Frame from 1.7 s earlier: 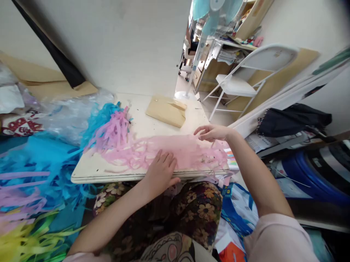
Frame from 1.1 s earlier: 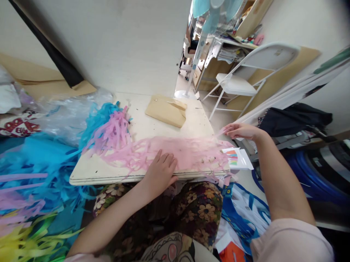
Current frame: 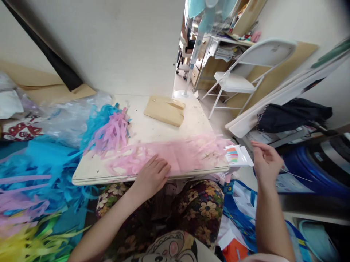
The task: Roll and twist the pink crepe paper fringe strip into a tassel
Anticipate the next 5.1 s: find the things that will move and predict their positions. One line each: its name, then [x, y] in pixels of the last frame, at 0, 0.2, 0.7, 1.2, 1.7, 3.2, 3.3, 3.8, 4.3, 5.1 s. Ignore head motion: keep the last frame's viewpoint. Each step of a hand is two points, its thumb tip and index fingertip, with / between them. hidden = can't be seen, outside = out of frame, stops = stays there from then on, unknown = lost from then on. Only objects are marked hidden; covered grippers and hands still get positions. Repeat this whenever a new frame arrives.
left hand: [167, 173]/[170, 168] [167, 172]/[169, 169] [146, 161]/[151, 156] [132, 161]/[132, 130] [170, 157]/[166, 162] [168, 153]/[159, 156] [168, 152]/[159, 155] [167, 149]/[156, 154] stops
right hand: [255, 148]/[250, 144] [207, 170]/[206, 157] [187, 164]/[183, 164] [185, 162]/[180, 162] [195, 161]/[190, 160] [182, 154]/[179, 157] [182, 154]/[181, 157] [187, 155]/[190, 157] [190, 150]/[197, 152] [188, 150]/[198, 153]

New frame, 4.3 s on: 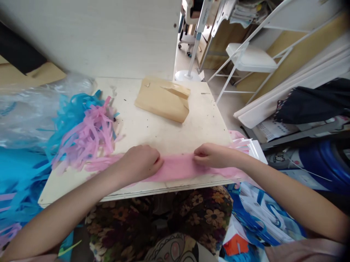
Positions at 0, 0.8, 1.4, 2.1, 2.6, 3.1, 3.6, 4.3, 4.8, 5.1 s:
left hand: [163, 158]/[151, 168] [161, 157]/[151, 166] [161, 157]/[150, 166] [160, 156]/[150, 165] [165, 152]/[163, 150] [171, 162]/[165, 163] [172, 172]/[163, 166] [166, 181]/[167, 165] [183, 198]/[176, 160] [170, 195]/[175, 160]
right hand: [197, 159]/[206, 162] [193, 157]/[207, 163] [193, 157]/[206, 160] [196, 157]/[203, 162] [184, 154]/[184, 149] [182, 157]/[185, 157] [181, 169]/[186, 160] [186, 173]/[187, 162] [177, 189]/[187, 164] [164, 202]/[175, 165]

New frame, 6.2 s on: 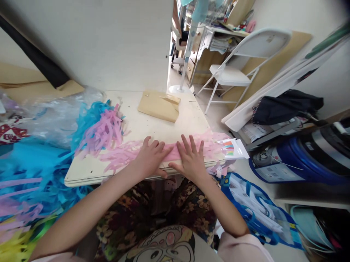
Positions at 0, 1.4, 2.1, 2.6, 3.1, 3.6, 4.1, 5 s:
pink crepe paper fringe strip: [173, 151] [174, 150] [174, 151] [174, 155] [173, 162] [169, 159] [174, 157] [174, 158]
left hand: [168, 176]/[172, 147] [182, 178]/[164, 147] [177, 173]/[167, 145] [168, 174]/[166, 157] [161, 171]/[164, 168] [162, 163]/[161, 167] [159, 155]/[155, 162] [154, 156]/[154, 162]
right hand: [171, 164]/[178, 142] [174, 168]/[184, 142] [174, 170]/[184, 143] [174, 173]/[187, 147] [181, 171]/[185, 150] [175, 163]/[174, 164] [189, 155]/[189, 160] [188, 154]/[196, 160]

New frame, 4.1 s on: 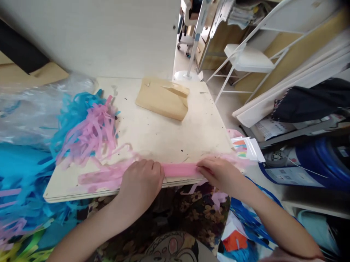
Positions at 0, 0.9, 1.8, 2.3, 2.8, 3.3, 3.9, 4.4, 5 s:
pink crepe paper fringe strip: [179, 170] [178, 170] [175, 170] [179, 170] [179, 170] [179, 167] [179, 168] [181, 179] [179, 176]
left hand: [160, 168]/[155, 176] [154, 167]/[153, 175] [158, 163]/[161, 155] [160, 166]/[163, 162] [167, 169]/[169, 159] [191, 201]/[181, 166] [177, 186]/[170, 164] [165, 187]/[170, 180] [166, 182]/[168, 181]
right hand: [199, 168]/[197, 172] [196, 164]/[207, 172] [175, 187]/[184, 161] [180, 189]/[193, 163] [182, 187]/[192, 164] [184, 184]/[193, 163] [183, 185]/[192, 163] [195, 183]/[194, 172] [194, 182]/[189, 172]

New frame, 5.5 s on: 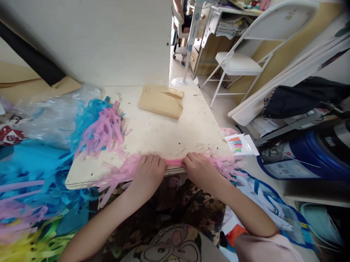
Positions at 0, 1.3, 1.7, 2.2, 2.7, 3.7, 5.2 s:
left hand: [165, 163]/[162, 166] [164, 159]/[159, 166] [165, 158]/[159, 166] [165, 157]/[159, 166] [165, 157]/[159, 166] [161, 157]/[164, 160] [154, 178]/[161, 164]
right hand: [184, 164]/[185, 166] [194, 157]/[200, 162] [193, 160]/[198, 162] [194, 160]/[199, 162] [195, 161]/[201, 163] [196, 158]/[199, 161] [182, 170]/[167, 154]

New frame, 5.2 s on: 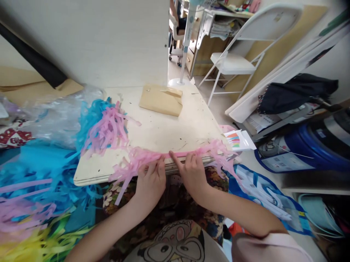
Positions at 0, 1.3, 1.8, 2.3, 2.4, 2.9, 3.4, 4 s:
pink crepe paper fringe strip: [171, 155] [180, 154] [176, 155] [178, 154] [179, 154] [176, 159] [175, 159] [178, 156]
left hand: [159, 170]/[164, 158] [170, 169]/[175, 157] [171, 170]/[171, 159] [169, 168]/[170, 160] [169, 167]/[174, 159] [171, 164]/[174, 161] [164, 161]/[166, 162] [163, 157]/[161, 159]
right hand: [184, 163]/[170, 149] [202, 161]/[196, 147] [178, 173]/[176, 153] [193, 167]/[195, 151] [194, 166]/[196, 152] [181, 164]/[176, 160] [186, 160]/[183, 162] [195, 156]/[195, 159]

